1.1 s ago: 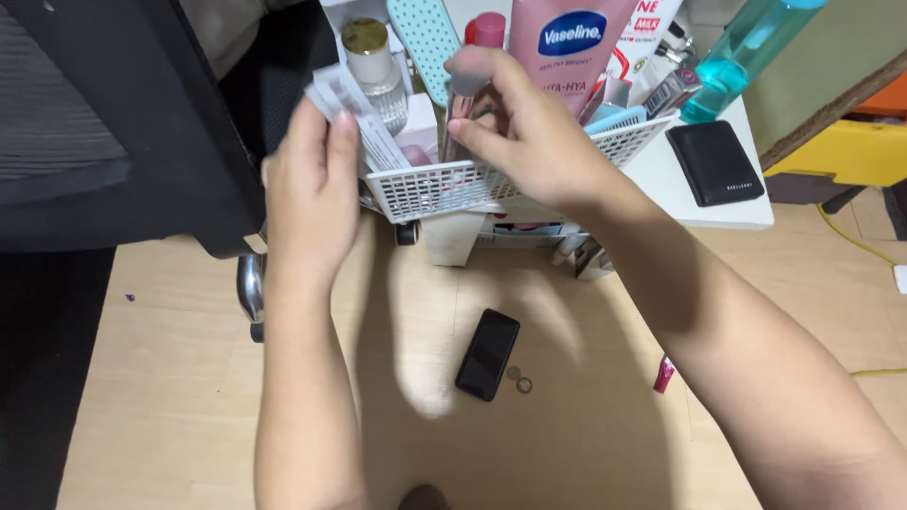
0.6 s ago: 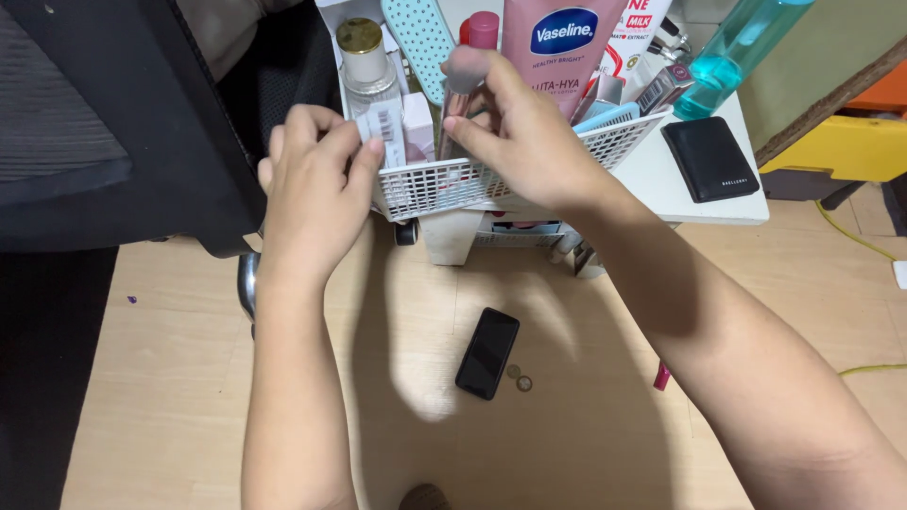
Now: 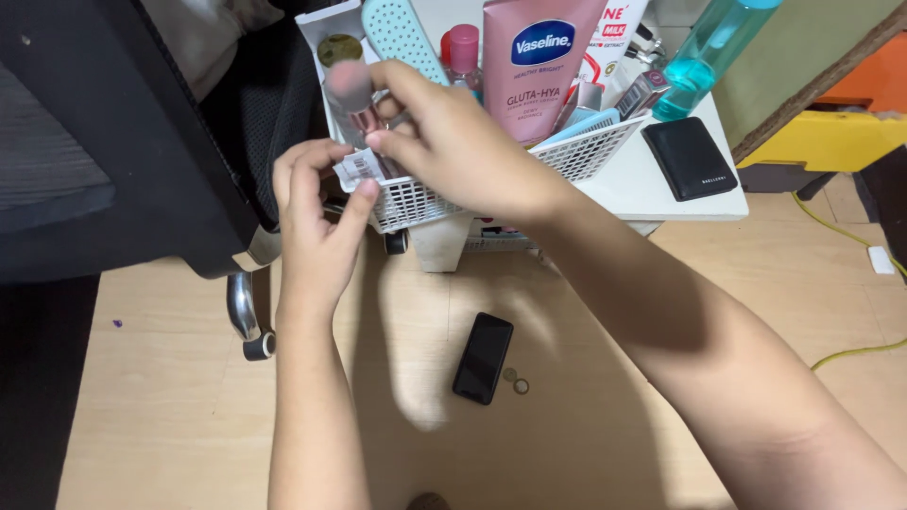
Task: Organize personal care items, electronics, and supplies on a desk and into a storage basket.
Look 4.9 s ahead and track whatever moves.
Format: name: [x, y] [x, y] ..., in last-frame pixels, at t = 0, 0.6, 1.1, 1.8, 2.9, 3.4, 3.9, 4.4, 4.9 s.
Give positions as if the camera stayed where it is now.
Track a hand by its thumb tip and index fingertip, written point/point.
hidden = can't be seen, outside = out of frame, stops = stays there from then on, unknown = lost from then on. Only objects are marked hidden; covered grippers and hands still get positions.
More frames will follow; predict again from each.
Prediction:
pink makeup brush: [360, 108] [350, 93] [337, 150] stops
light blue comb: [581, 129] [581, 129] [554, 126] [523, 122] [361, 139] stops
left hand: [375, 184]/[344, 155] [380, 195]/[358, 180] [377, 203]/[321, 175] [528, 213]/[540, 191] [678, 314]/[705, 315] [808, 347]/[825, 366] [741, 246]/[783, 273] [686, 202]/[715, 186] [617, 201]/[639, 180]
right hand: [371, 137]/[355, 83] [360, 124]/[341, 61] [558, 104]/[560, 80] [548, 89]/[550, 65] [840, 192]/[857, 120] outside outside [876, 233]/outside [643, 194]/[661, 139]

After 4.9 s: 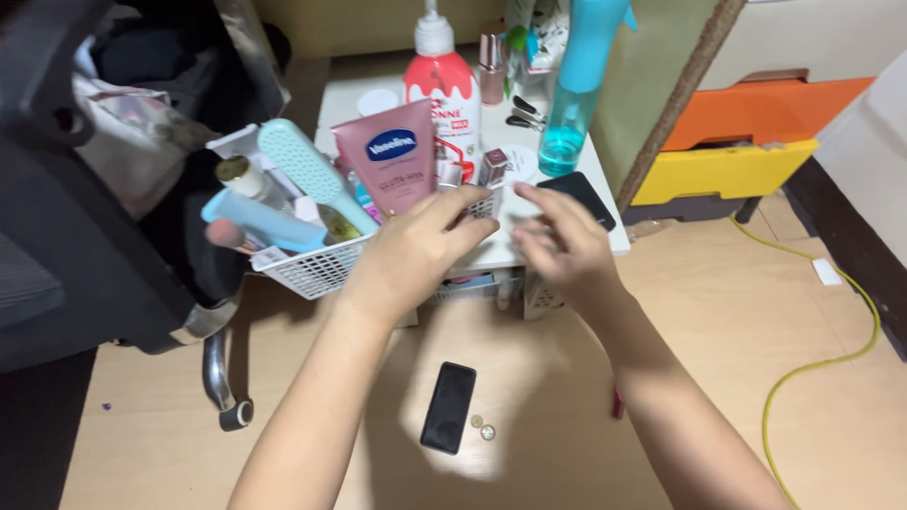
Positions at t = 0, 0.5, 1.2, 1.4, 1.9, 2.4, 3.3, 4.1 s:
small round white jar: [519, 162] [519, 162] [529, 142] [532, 137] [538, 124] [401, 192] [412, 219] [399, 218]
left hand: [476, 245]/[489, 226] [516, 266]/[540, 249] [494, 283]/[510, 265] [454, 294]/[469, 284] [424, 282]/[439, 267] [399, 247]/[377, 207] [413, 241]/[395, 210] [355, 251]/[244, 253]
right hand: [517, 234]/[520, 188] [546, 228]/[593, 168] [496, 172]/[497, 155] [501, 191]/[505, 164] [514, 140]/[553, 94] [410, 186]/[397, 163] [431, 225]/[414, 206] [434, 215]/[419, 208]

